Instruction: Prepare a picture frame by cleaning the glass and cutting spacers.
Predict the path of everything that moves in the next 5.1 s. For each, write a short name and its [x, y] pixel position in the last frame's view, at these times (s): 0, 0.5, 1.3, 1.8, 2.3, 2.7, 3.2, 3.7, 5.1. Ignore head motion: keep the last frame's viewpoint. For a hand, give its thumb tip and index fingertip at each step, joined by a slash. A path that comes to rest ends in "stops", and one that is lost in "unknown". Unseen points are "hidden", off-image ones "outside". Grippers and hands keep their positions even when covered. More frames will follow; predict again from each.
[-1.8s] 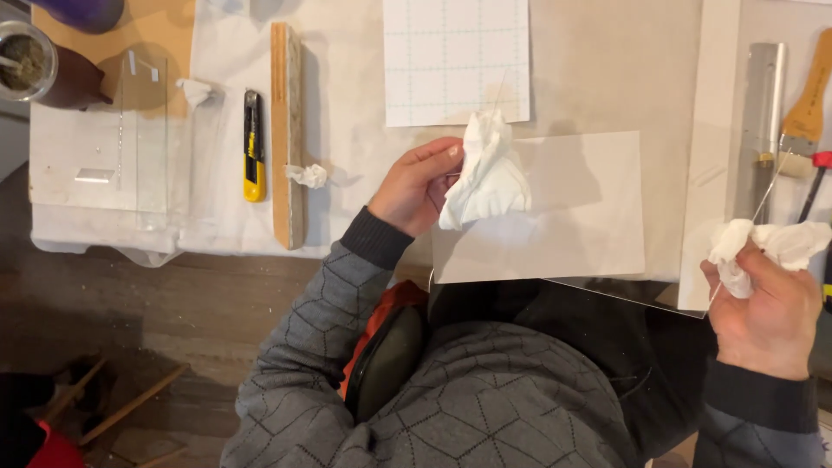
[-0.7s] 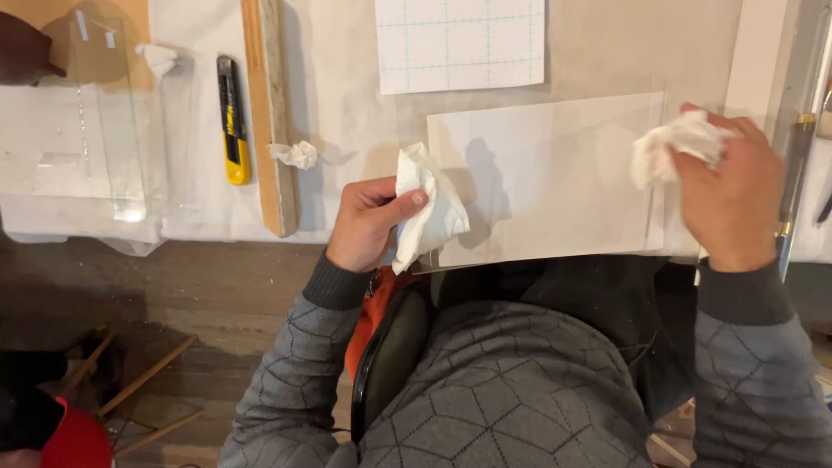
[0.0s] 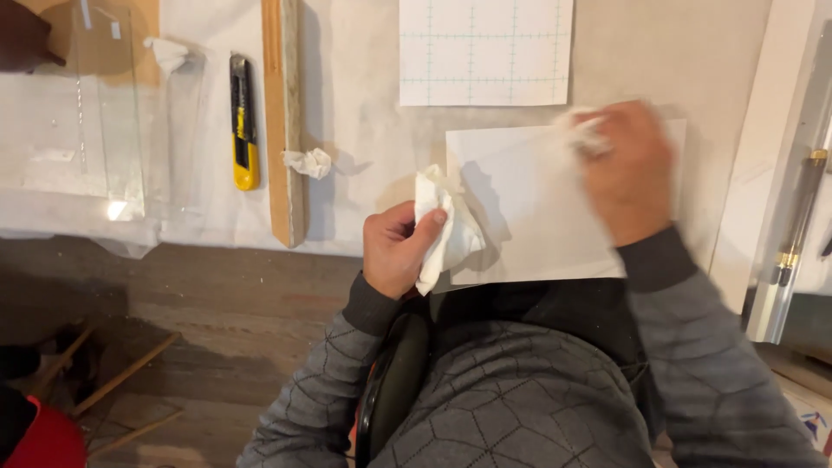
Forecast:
clear glass pane: [546, 198] [534, 196] [531, 186] [522, 186] [513, 169] [513, 165] [521, 164] [522, 172] [526, 175]
folded white paper towel: [446, 227] [444, 226] [439, 228] [436, 225] [437, 212] [434, 212] [430, 232] [438, 220] [428, 223]
crumpled white paper towel: [582, 134] [499, 187] [464, 191] [505, 169] [456, 117] [425, 127] [406, 172] [415, 138] [546, 149]
left hand: [441, 214]/[448, 212] [440, 211]/[445, 210] [435, 212]/[439, 210] [430, 213]/[435, 209] [429, 208]/[433, 205] [430, 210]/[434, 204] [430, 210]/[434, 203] [431, 211]/[435, 206] [422, 205]/[425, 207]
right hand: [589, 146]/[591, 134] [540, 182]/[508, 162] [505, 192]/[466, 178] [524, 179]/[485, 162] [475, 145]/[451, 125] [446, 142]/[419, 125] [422, 183]/[396, 165] [443, 152]/[412, 132] [551, 154]/[526, 138]

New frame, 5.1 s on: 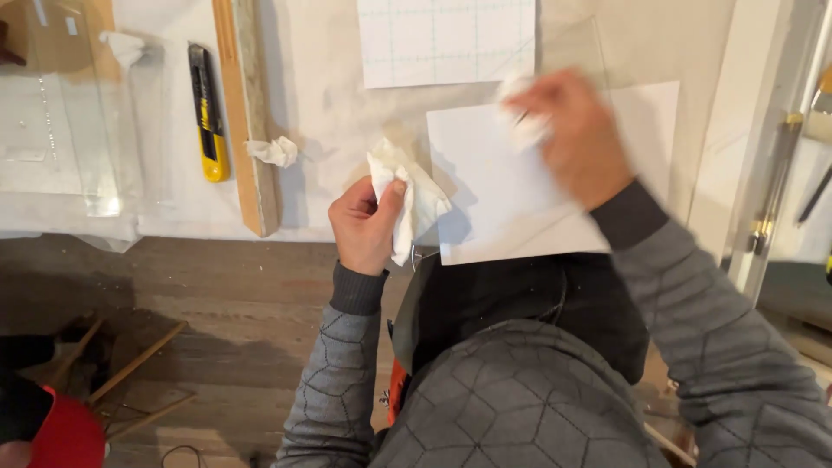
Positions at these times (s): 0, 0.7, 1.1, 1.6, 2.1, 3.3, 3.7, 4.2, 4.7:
clear glass pane: [504, 143] [513, 130] [514, 133] [510, 137] [517, 151] [505, 162] [507, 156] [506, 148] [510, 159]
crumpled white paper towel: [523, 114] [523, 133] [542, 128] [623, 147] [626, 148] [508, 108] [450, 153] [542, 96] [487, 160]
right hand: [529, 120]/[501, 103] [553, 124]/[519, 109] [554, 127]/[530, 116] [630, 161]/[614, 142] [602, 203]/[569, 176] [490, 169]/[459, 161] [494, 151]/[470, 138] [520, 138]/[498, 131] [520, 174]/[489, 161]

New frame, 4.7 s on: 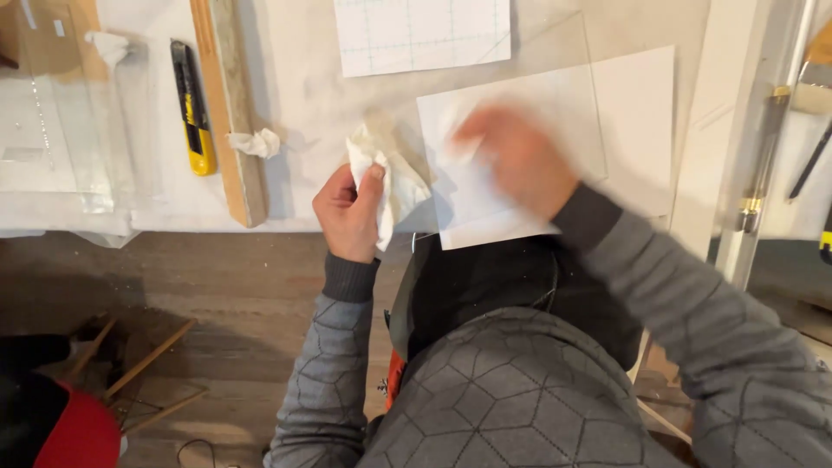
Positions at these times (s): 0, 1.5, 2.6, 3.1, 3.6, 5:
clear glass pane: [487, 134] [475, 117] [469, 120] [475, 133] [531, 133] [625, 248]
folded white paper towel: [387, 179] [390, 178] [377, 156] [379, 163] [406, 176] [535, 248]
crumpled white paper towel: [464, 137] [326, 106] [493, 105] [437, 299] [767, 155] [640, 317]
left hand: [378, 169]/[381, 168] [370, 167]/[374, 151] [352, 169]/[366, 151] [359, 172]/[369, 156] [385, 182]/[393, 164] [524, 258]/[521, 236]
right hand: [499, 150]/[465, 138] [357, 115]/[331, 104] [479, 162]/[457, 152] [465, 299]/[439, 288] [751, 160]/[743, 157] [639, 323]/[637, 304]

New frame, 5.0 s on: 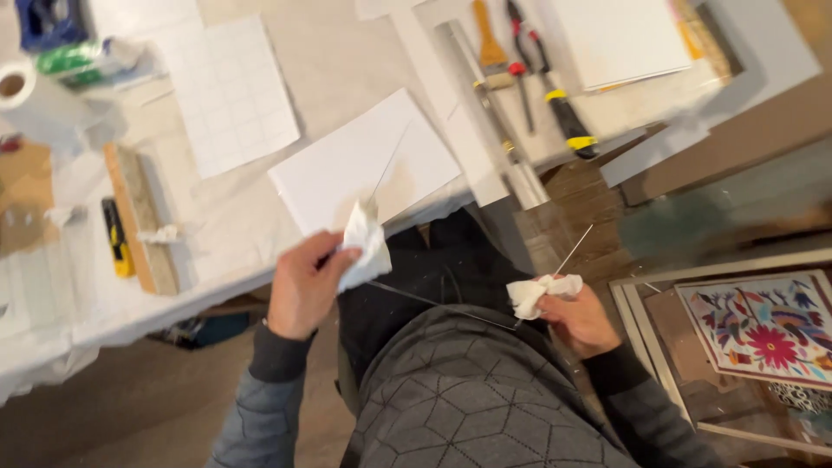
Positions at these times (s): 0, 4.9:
crumpled white paper towel: [541, 294] [631, 174]
right hand: [542, 298]/[534, 284] [647, 171]/[635, 173]

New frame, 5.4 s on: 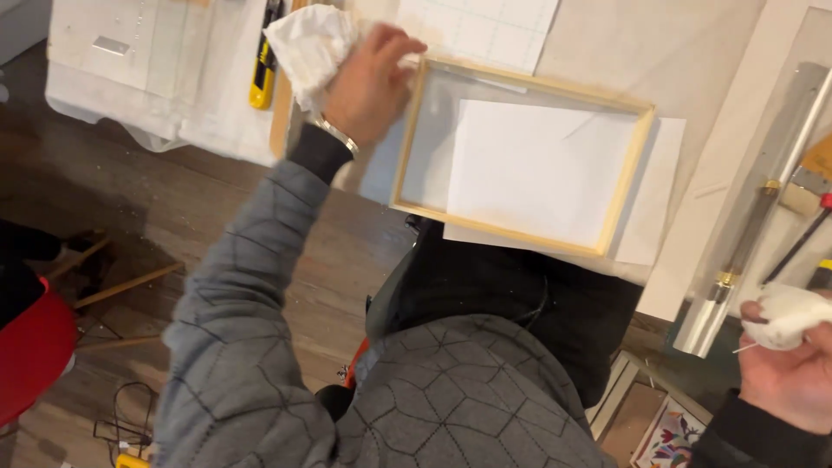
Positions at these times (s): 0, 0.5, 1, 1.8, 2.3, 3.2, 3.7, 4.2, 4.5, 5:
clear glass pane: hidden [574, 165] [554, 150] [547, 148] [540, 144] [533, 141] stops
crumpled white paper towel: [786, 317] [694, 227] [684, 221] [672, 214] [657, 203] [650, 198] [692, 186] [750, 169] [592, 178] [671, 215]
light wooden picture frame: [523, 156] [540, 143] [542, 141] [541, 143] [541, 142] [535, 141] [533, 135] stops
left hand: [411, 73]/[423, 56] [423, 83]/[422, 49] [425, 83]/[419, 41] [425, 86]/[419, 54] [422, 80]/[415, 78] [393, 196]/[401, 159] [382, 170]/[393, 131] [381, 141]/[388, 117] [384, 138]/[389, 116] [390, 138]/[389, 131]
right hand: [817, 328]/[817, 316] [703, 227]/[692, 213] [694, 217]/[682, 203] [685, 219]/[676, 206] [666, 202]/[654, 194] [651, 195]/[646, 178] unknown

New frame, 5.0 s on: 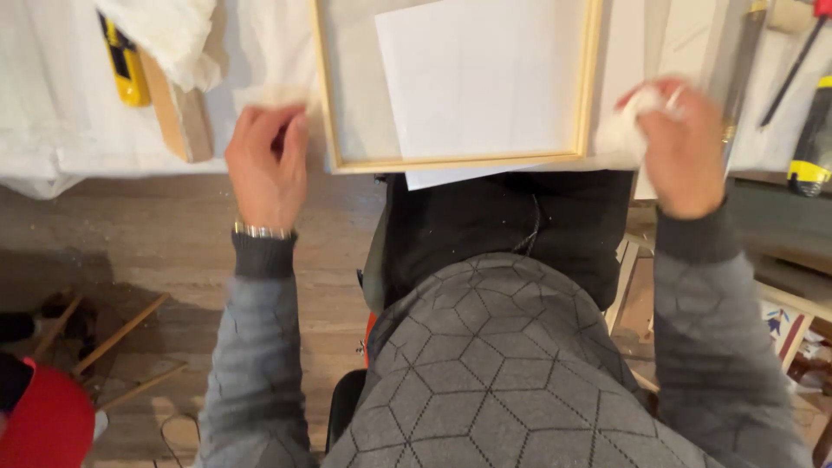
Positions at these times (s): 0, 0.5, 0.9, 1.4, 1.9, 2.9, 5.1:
clear glass pane: [458, 72] [461, 72] [470, 80] [474, 19] hidden hidden hidden
crumpled white paper towel: [634, 120] [606, 201] [602, 199] [639, 148] outside [642, 149] hidden
light wooden picture frame: [458, 72] [461, 72] [470, 80] [473, 19] hidden hidden outside
plain white backing sheet: [514, 85] [514, 85] [514, 85] [514, 85] [514, 85] [527, 115] [626, 329]
left hand: [301, 126]/[298, 118] [339, 172]/[326, 145] [328, 164]/[333, 158] [324, 125]/[312, 99] outside [421, 204]/[412, 123] [552, 293]/[565, 276]
right hand: [645, 120]/[623, 115] [595, 173]/[590, 160] [587, 178]/[581, 165] [622, 139]/[605, 123] outside [617, 134]/[631, 114] [791, 242]/[785, 241]

